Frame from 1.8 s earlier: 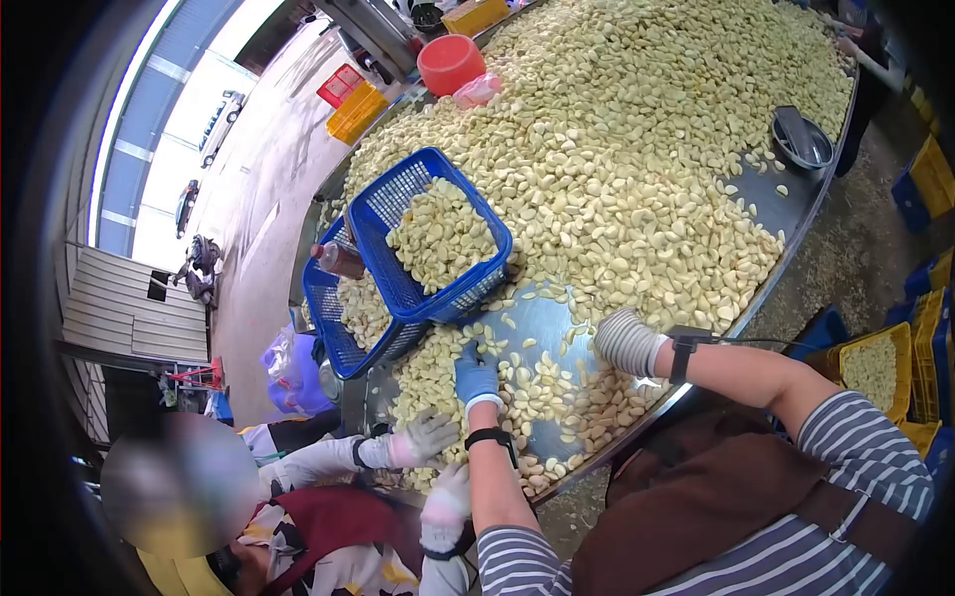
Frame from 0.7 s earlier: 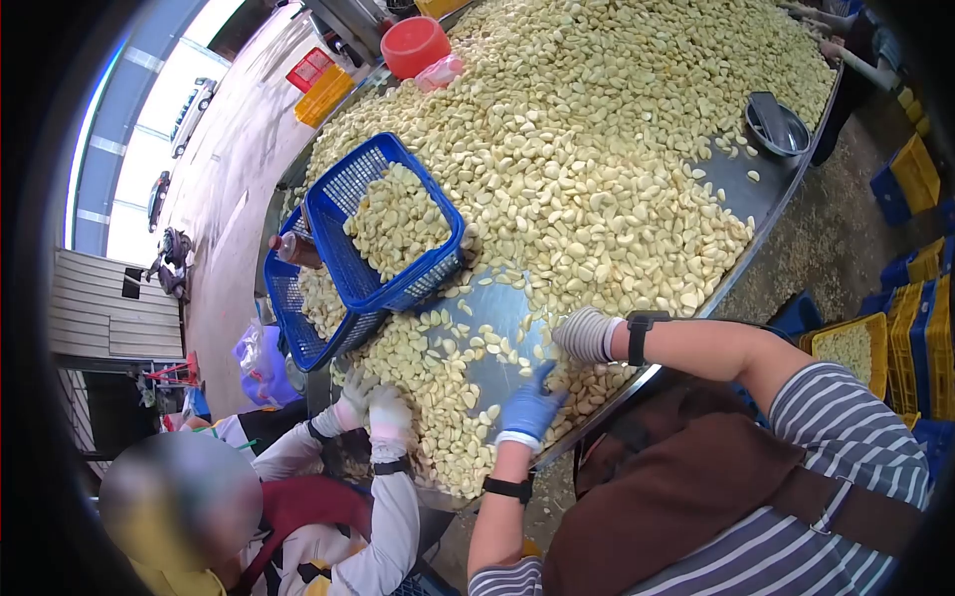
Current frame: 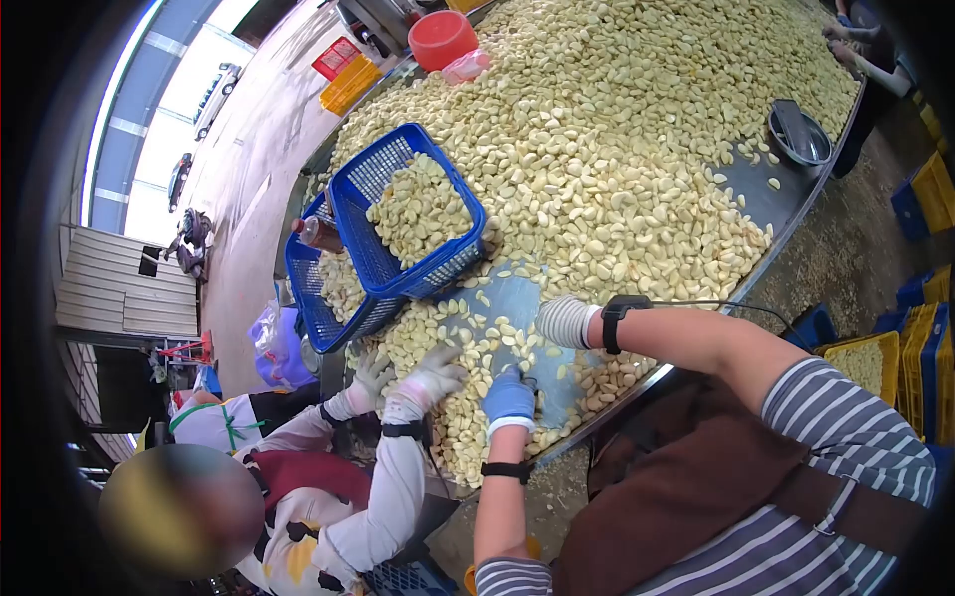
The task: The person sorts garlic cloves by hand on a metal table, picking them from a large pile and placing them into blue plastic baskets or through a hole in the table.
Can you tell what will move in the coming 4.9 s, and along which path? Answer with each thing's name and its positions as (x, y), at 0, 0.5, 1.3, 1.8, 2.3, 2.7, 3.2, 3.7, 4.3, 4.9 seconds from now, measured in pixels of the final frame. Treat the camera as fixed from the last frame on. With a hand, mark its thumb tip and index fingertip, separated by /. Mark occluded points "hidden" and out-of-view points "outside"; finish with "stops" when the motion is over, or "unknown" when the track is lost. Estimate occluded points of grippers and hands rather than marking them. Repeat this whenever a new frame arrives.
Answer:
small handful of peeled garlic cloves: hidden hidden hidden hidden hidden hidden (517, 387) (533, 368) hidden hidden
left hand: (526, 379)/(518, 375) (532, 373)/(520, 372) (493, 337)/(490, 338) (479, 378)/(485, 372) (543, 333)/(533, 321) (540, 340)/(532, 341) (507, 353)/(514, 363) (537, 361)/(538, 357) (609, 346)/(606, 346) (597, 367)/(599, 366)
right hand: (558, 329)/(556, 328) (571, 286)/(566, 289) (612, 328)/(597, 325) (554, 392)/(552, 388) (573, 398)/(578, 385) (307, 299)/(300, 255) (513, 361)/(503, 341) (536, 341)/(540, 344) (606, 330)/(599, 333) (585, 358)/(567, 349)

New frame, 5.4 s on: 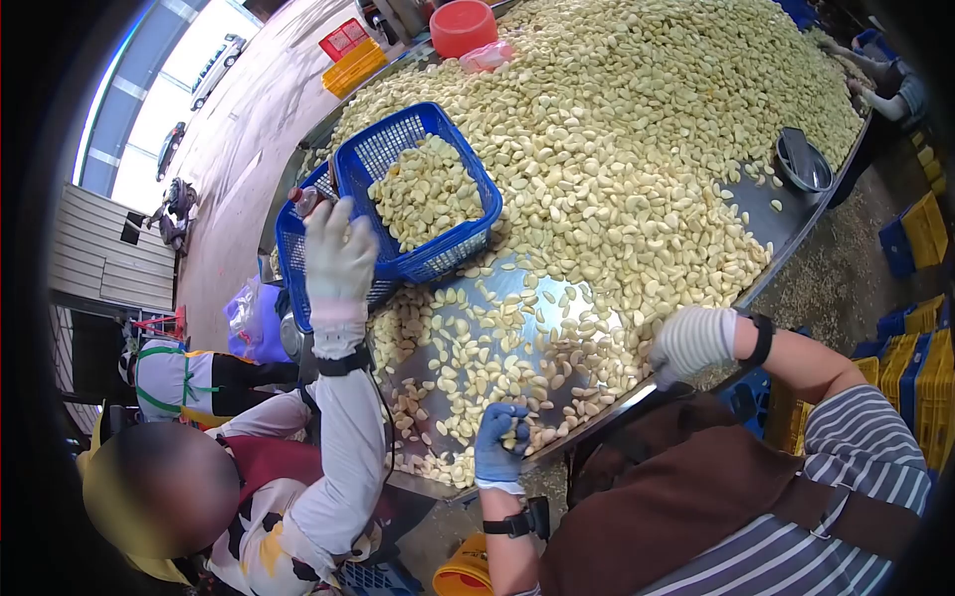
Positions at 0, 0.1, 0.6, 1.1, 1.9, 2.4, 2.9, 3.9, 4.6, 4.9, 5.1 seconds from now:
left hand: (502, 414)/(508, 413) (496, 396)/(501, 399) (531, 378)/(519, 371) (536, 415)/(532, 421) (525, 341)/(514, 336) (532, 344)/(522, 343) (533, 346)/(521, 347) (583, 352)/(574, 347) (575, 345)/(566, 345) (604, 382)/(605, 382) (548, 391)/(540, 391)
right hand: (661, 379)/(659, 366) (599, 356)/(601, 348) (563, 360)/(560, 348) (557, 361)/(558, 357) (629, 281)/(633, 297) (619, 383)/(614, 375) (601, 323)/(594, 317) (587, 364)/(592, 346) (610, 314)/(624, 307) (739, 348)/(737, 332) (728, 357)/(729, 346)

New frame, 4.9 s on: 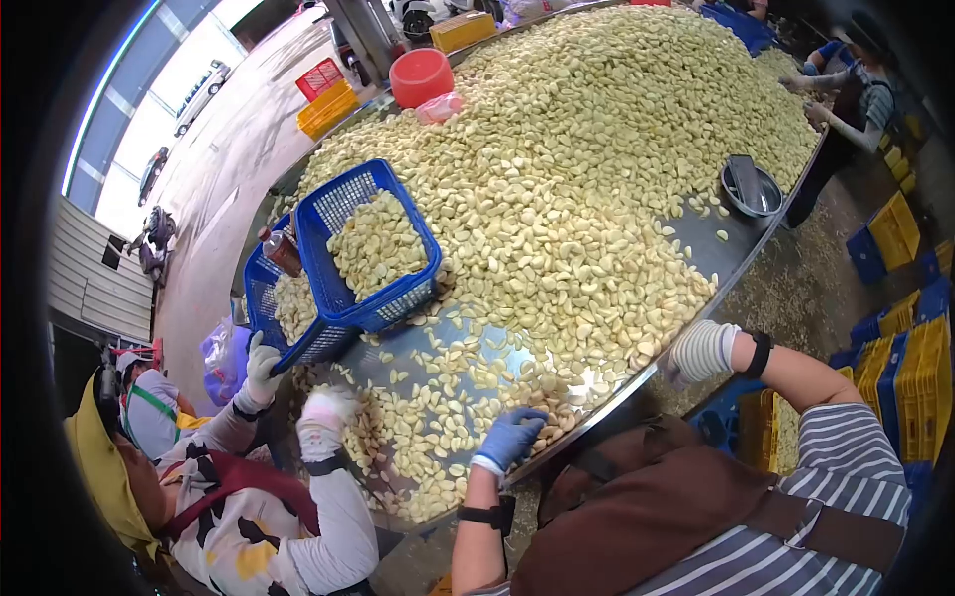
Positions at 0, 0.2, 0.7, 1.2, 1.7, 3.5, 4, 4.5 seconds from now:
small handful of peeled garlic cloves: hidden hidden (532, 441) hidden hidden (470, 374) hidden hidden
left hand: (541, 422)/(544, 421) (494, 431)/(489, 431) (528, 416)/(541, 407) (520, 407)/(530, 398) (513, 404)/(522, 396) (478, 368)/(485, 359) (320, 292)/(332, 282) (519, 433)/(513, 427)
right hand: (676, 382)/(674, 367) (662, 392)/(665, 381) (577, 333)/(576, 330) (574, 341)/(578, 331) (582, 353)/(583, 332) (487, 381)/(471, 382) (613, 357)/(597, 355) (549, 380)/(538, 379)

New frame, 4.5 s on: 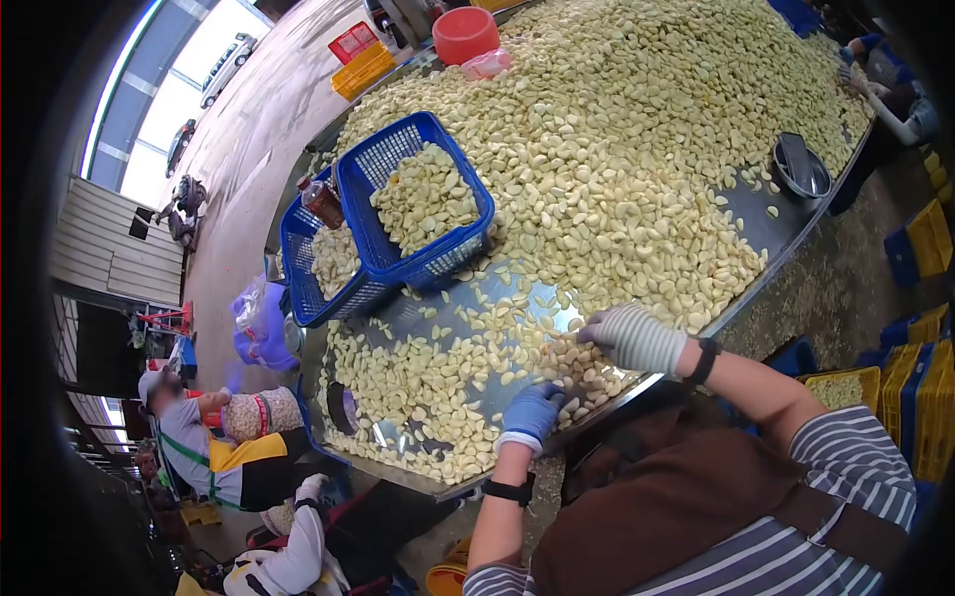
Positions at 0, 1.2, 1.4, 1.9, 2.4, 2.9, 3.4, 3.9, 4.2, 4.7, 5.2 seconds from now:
left hand: (564, 396)/(558, 390) (549, 346)/(543, 347) (547, 353)/(544, 358) (526, 433)/(520, 432) (400, 412)/(401, 413) (412, 405)/(411, 400) (431, 373)/(413, 368) (500, 393)/(496, 389) (468, 392)/(464, 392) (502, 365)/(496, 357) (456, 356)/(451, 347)
right hand: (602, 342)/(590, 340) (548, 331)/(550, 332) (538, 343)/(546, 343) (578, 378)/(594, 367) (602, 388)/(624, 379) (602, 388)/(614, 378) (616, 380)/(609, 352) (592, 381)/(582, 349) (618, 363)/(606, 350) (607, 352)/(603, 346) (564, 358)/(563, 352)

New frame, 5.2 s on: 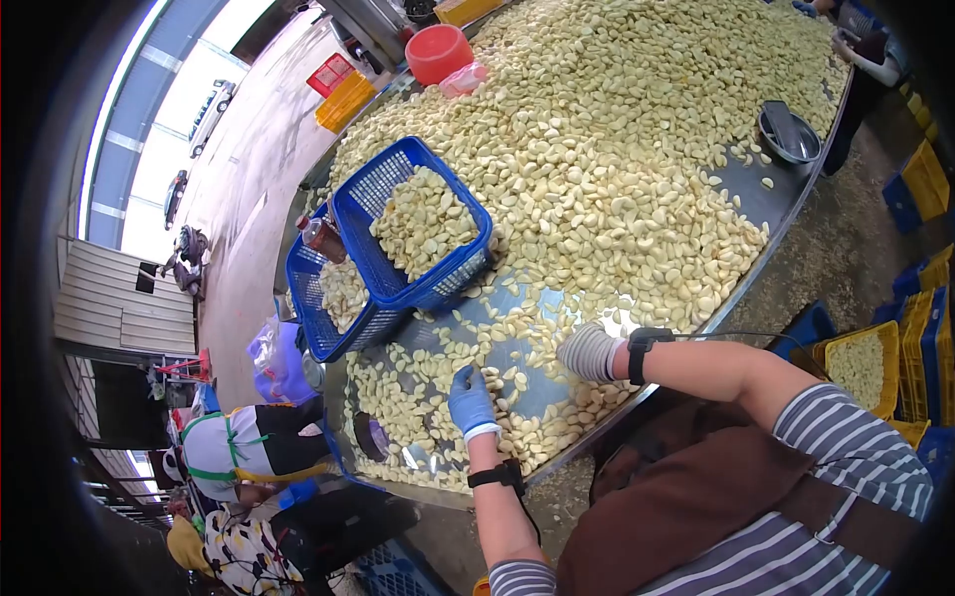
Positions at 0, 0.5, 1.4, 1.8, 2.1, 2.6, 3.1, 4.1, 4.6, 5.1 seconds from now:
small handful of peeled garlic cloves: hidden hidden hidden hidden hidden (530, 365) hidden hidden hidden (543, 403)
left hand: (474, 373)/(468, 365) (520, 399)/(505, 390) (590, 369)/(581, 362) (600, 376)/(597, 362) (597, 365)/(595, 354) (532, 348)/(538, 343) (528, 321)/(526, 312) (539, 368)/(538, 366) (553, 374)/(546, 373) (537, 381)/(547, 377)
right hand: (580, 360)/(579, 355) (646, 278)/(636, 280) (653, 336)/(650, 330) (639, 339)/(637, 334) (649, 341)/(641, 331) (646, 258)/(639, 257) (611, 343)/(607, 336) (582, 346)/(582, 342) (570, 320)/(568, 316) (547, 295)/(546, 290)

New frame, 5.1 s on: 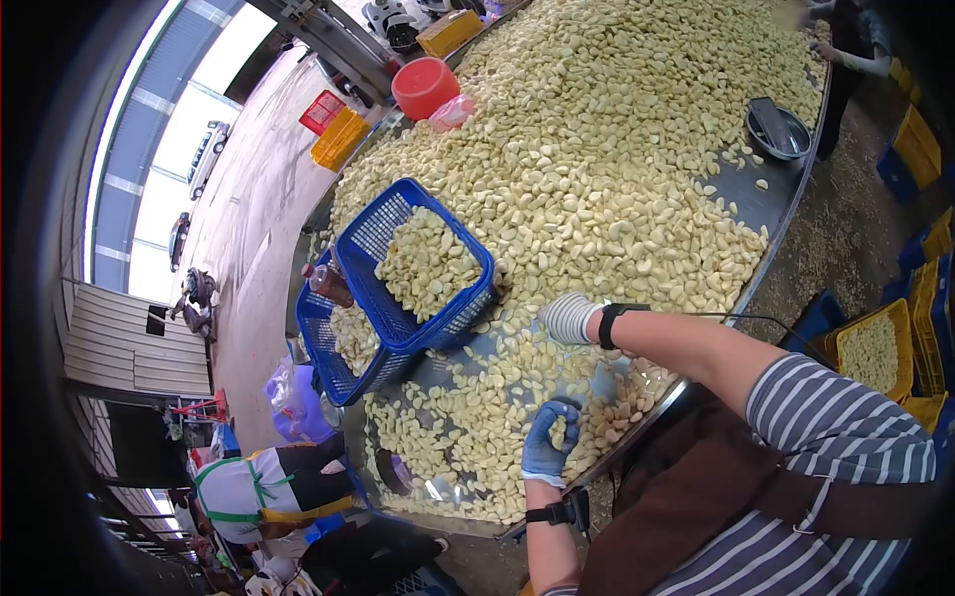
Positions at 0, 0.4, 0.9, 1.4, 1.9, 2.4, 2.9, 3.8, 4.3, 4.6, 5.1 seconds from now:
left hand: (550, 412)/(559, 407) (532, 369)/(529, 358) (540, 353)/(534, 347) (549, 364)/(541, 361) (447, 299)/(431, 290) (554, 428)/(550, 425) (601, 387)/(598, 379) (552, 414)/(559, 415) (567, 375)/(571, 379) (650, 375)/(652, 360) (595, 385)/(586, 378)
right hand: (553, 325)/(552, 320) (540, 322)/(541, 319) (548, 326)/(549, 324) (466, 216)/(468, 212) (587, 346)/(583, 344) (595, 343)/(586, 339) (568, 339)/(567, 332) (551, 417)/(562, 393) (622, 393)/(630, 400) (746, 375)/(743, 369) (704, 337)/(703, 330)

